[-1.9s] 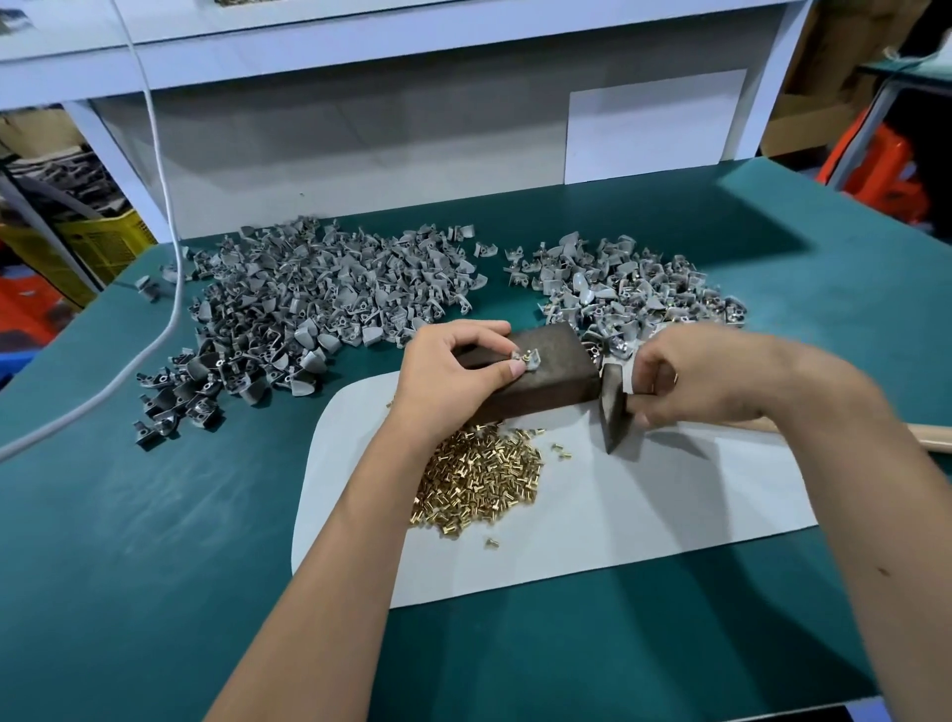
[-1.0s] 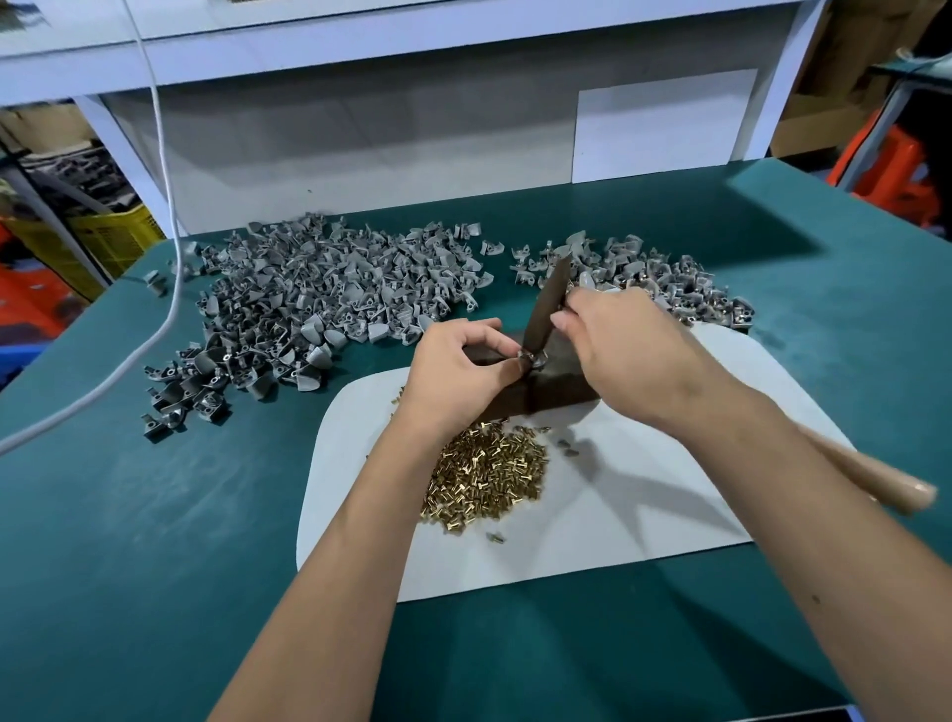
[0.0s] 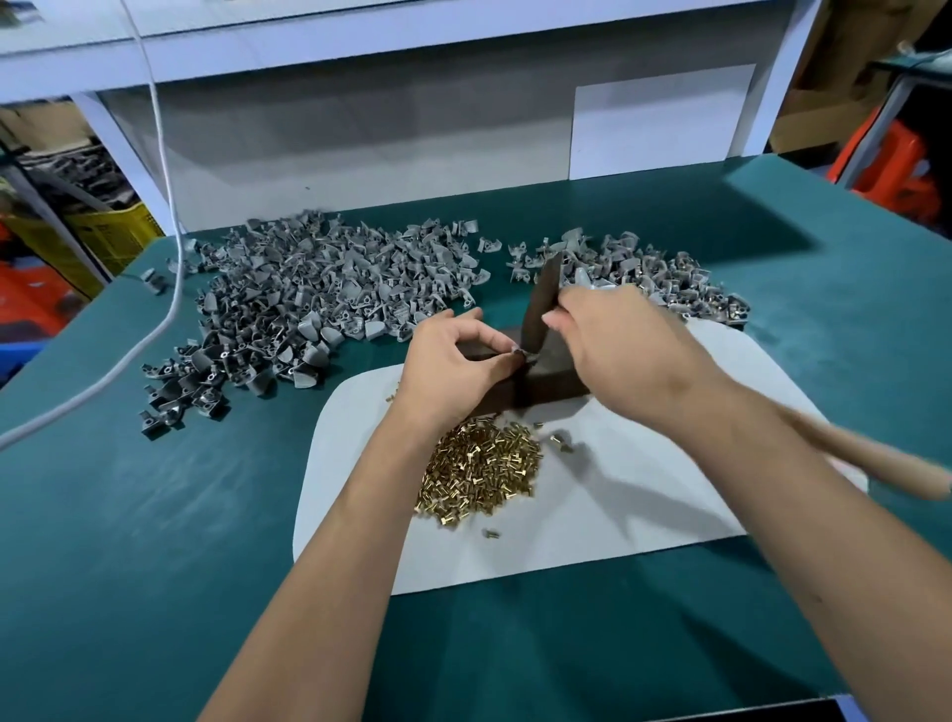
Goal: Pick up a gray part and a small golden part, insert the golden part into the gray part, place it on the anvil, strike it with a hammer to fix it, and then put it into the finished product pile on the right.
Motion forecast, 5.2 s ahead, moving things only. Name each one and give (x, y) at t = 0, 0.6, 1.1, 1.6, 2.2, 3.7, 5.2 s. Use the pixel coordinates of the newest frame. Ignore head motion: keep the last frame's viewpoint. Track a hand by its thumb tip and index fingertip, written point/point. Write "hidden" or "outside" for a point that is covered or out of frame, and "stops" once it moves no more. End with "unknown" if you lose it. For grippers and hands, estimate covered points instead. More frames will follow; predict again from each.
wooden-handled hammer: (541, 305) (542, 305) (551, 305) (610, 407) (693, 411) stops
small gray clip: hidden hidden hidden hidden hidden (355, 354) (497, 325)
left hand: (516, 362)/(514, 353) (515, 362)/(514, 353) (511, 359)/(513, 352) (516, 354)/(523, 350) (514, 345)/(521, 346) (361, 365)/(349, 358) (496, 313)/(499, 308)
right hand: (550, 310)/(564, 327) (553, 307)/(571, 330) (555, 310)/(579, 323) (625, 424)/(640, 413) (529, 358)/(528, 340) (386, 429)/(371, 432) (516, 332)/(522, 299)

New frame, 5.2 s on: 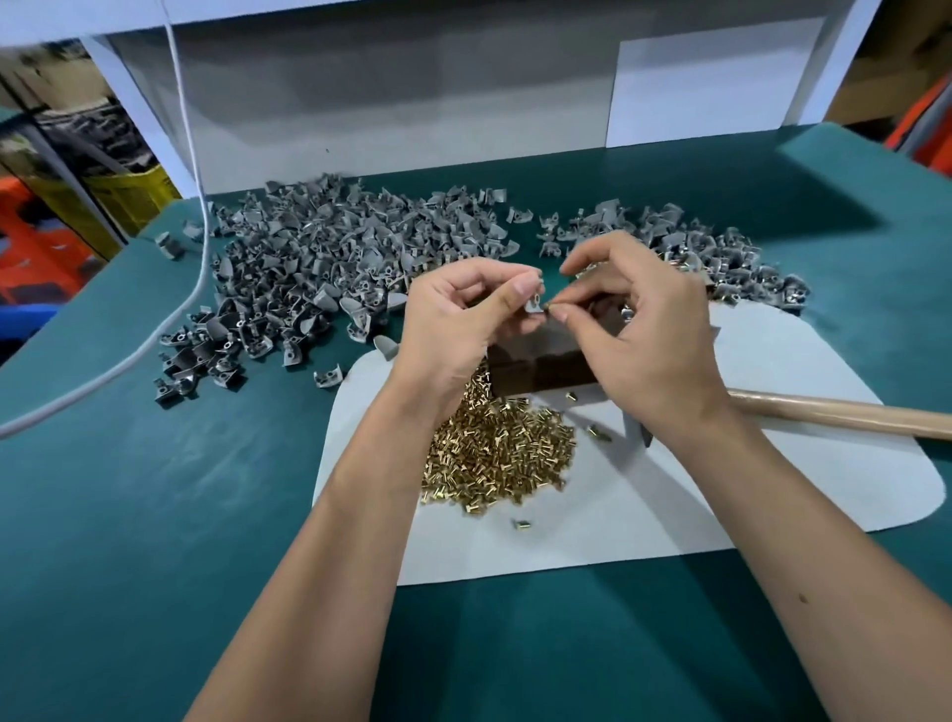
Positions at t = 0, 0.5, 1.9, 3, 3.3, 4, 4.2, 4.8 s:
wooden-handled hammer: (759, 403) (759, 403) (759, 403) (759, 403) (759, 403) (759, 403) (759, 403) (670, 328)
small gray clip: (534, 299) (548, 303) (546, 296) (565, 298) (566, 298) (555, 300) (558, 306) (562, 328)
left hand: (533, 285)/(537, 280) (536, 313)/(542, 285) (532, 291)/(545, 287) (567, 327)/(559, 308) (568, 327)/(562, 307) (561, 323)/(553, 285) (558, 317)/(554, 305) (549, 330)/(554, 321)
right hand: (555, 307)/(565, 270) (564, 305)/(576, 277) (572, 297)/(565, 288) (584, 295)/(576, 292) (581, 295)/(574, 294) (620, 270)/(602, 292) (644, 335)/(658, 350) (686, 337)/(682, 341)

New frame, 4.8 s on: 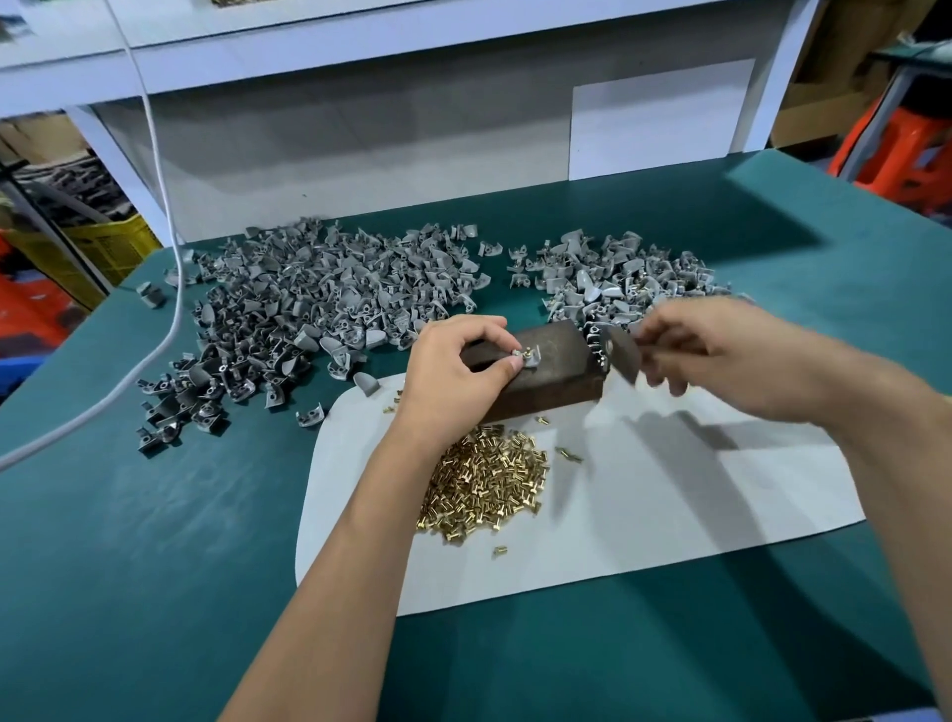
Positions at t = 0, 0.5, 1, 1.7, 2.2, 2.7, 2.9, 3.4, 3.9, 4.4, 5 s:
wooden-handled hammer: (625, 353) (562, 237) (529, 306) (524, 286) (529, 304) (542, 307) (602, 340) (698, 425) stops
small gray clip: (530, 357) (529, 356) (525, 359) (529, 354) (525, 356) (527, 351) (522, 350) (526, 354) (540, 332) hidden hidden
left hand: (518, 359)/(521, 351) (513, 362)/(516, 358) (516, 364)/(518, 354) (513, 365)/(517, 357) (511, 362)/(514, 354) (514, 362)/(518, 354) (509, 352)/(518, 349) (513, 353)/(520, 355) (493, 321)/(503, 329) (373, 354)/(376, 358) (383, 373)/(397, 364)
right hand: (644, 359)/(639, 364) (561, 261)/(582, 295) (539, 321)/(563, 341) (538, 291)/(561, 309) (535, 323)/(556, 343) (552, 319)/(595, 337) (610, 361)/(636, 357) (616, 376)/(628, 371) (534, 337)/(545, 323) (538, 390)/(552, 393) (530, 451)/(530, 454)

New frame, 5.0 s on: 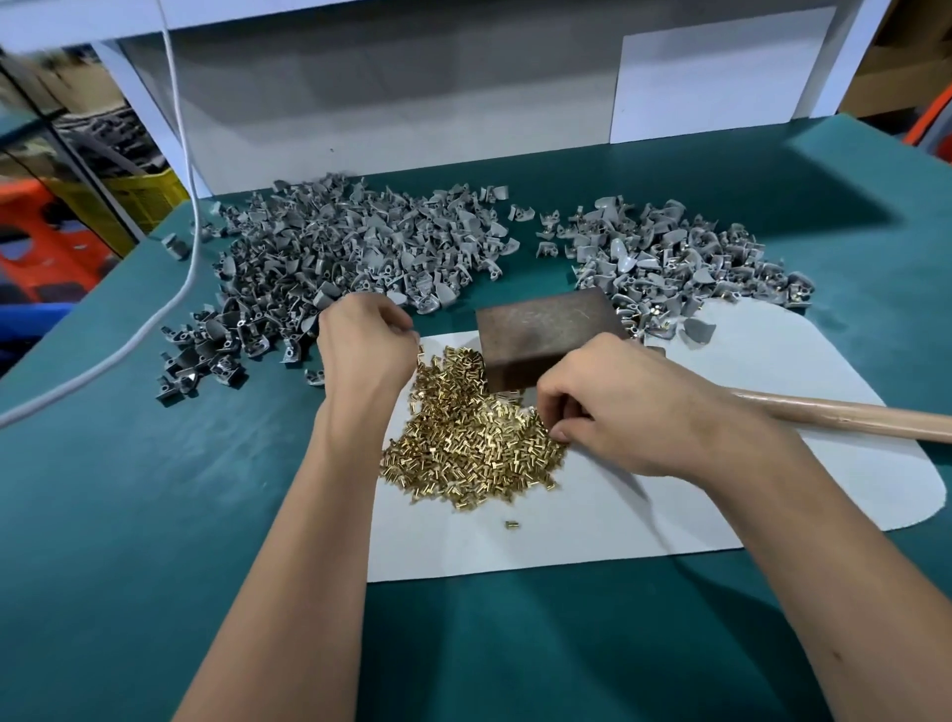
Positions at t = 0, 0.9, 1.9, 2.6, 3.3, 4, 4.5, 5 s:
small gray clip: hidden (372, 280) (534, 295) (539, 307) (550, 307) (559, 298) (568, 289) (572, 301)
small brass rivet: hidden hidden (562, 289) (552, 311) (560, 310) hidden hidden hidden
left hand: (401, 336)/(416, 328) (385, 295)/(371, 284) (533, 323)/(534, 287) (542, 336)/(540, 302) (553, 334)/(547, 301) (545, 303)/(551, 284) (568, 321)/(557, 289) (571, 329)/(568, 306)
right hand: (549, 426)/(549, 429) (517, 418)/(526, 430) (570, 291)/(568, 286) (558, 310)/(552, 311) (568, 310)/(560, 309) (583, 284)/(574, 286) (591, 284)/(585, 284) (596, 300)/(588, 300)

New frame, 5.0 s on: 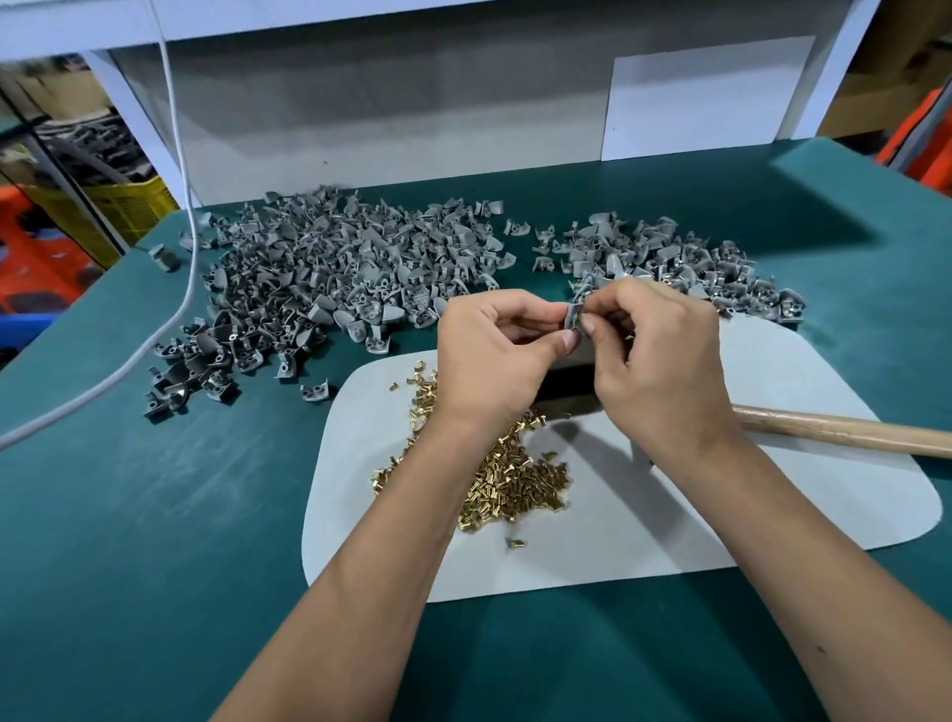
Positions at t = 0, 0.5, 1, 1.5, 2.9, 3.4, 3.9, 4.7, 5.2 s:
wooden-handled hammer: (762, 420) (762, 420) (657, 387) (600, 265) (586, 247) (560, 282) (637, 395) (821, 420) (821, 420)
small gray clip: (574, 317) (564, 317) (551, 337) (552, 336) (552, 337) (552, 338) (558, 335) (563, 333) hidden
left hand: (573, 345)/(571, 322) (567, 337)/(564, 302) (535, 331)/(542, 328) (537, 340)/(541, 337) (534, 345)/(541, 341) (529, 344)/(541, 337) (536, 341)/(547, 340) (542, 328)/(550, 335) (455, 291)/(463, 310)
right hand: (598, 317)/(590, 316) (599, 306)/(597, 319) (678, 399)/(684, 399) (605, 282)/(637, 320) (594, 254)/(615, 278) (564, 299)/(584, 312) (659, 424)/(680, 404) (565, 337)/(567, 322) (644, 293)/(647, 270)

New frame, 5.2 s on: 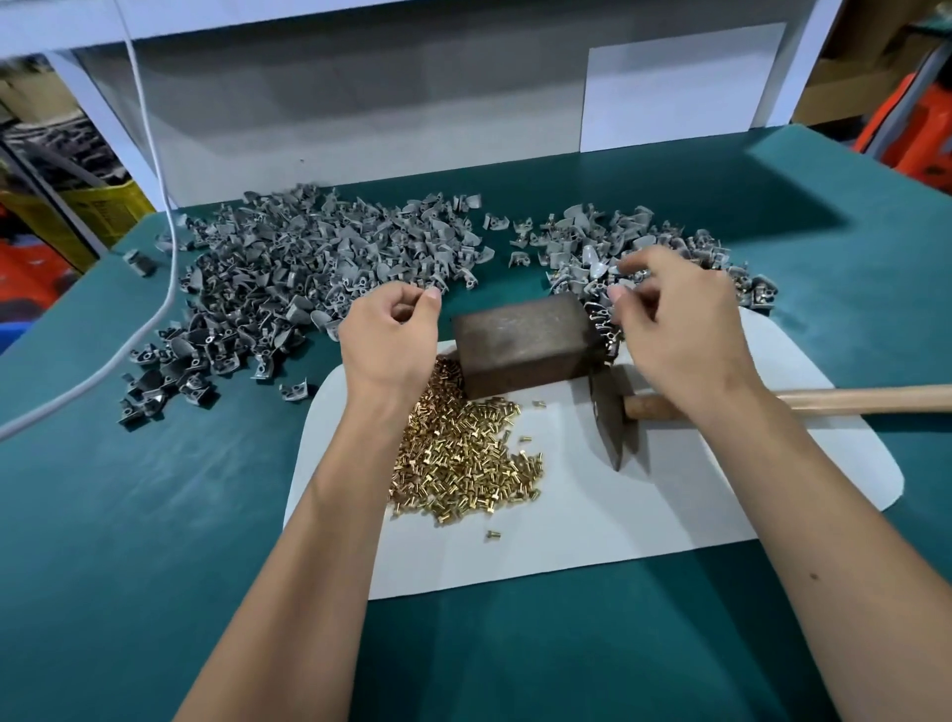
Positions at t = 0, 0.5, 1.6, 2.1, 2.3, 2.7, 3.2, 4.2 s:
small gray clip: hidden hidden hidden (373, 338) (378, 339) (485, 307) (515, 324) (522, 305)
left hand: (431, 286)/(439, 306) (438, 283)/(450, 308) (336, 353)/(356, 316) (368, 345)/(368, 326) (373, 343)/(370, 338) (473, 319)/(476, 306) (508, 310)/(510, 293) (523, 334)/(518, 296)
right hand: (616, 284)/(619, 260) (596, 297)/(594, 266) (386, 372)/(376, 374) (396, 343)/(375, 343) (457, 342)/(455, 330) (540, 314)/(533, 302) (525, 314)/(516, 274) (539, 312)/(528, 276)

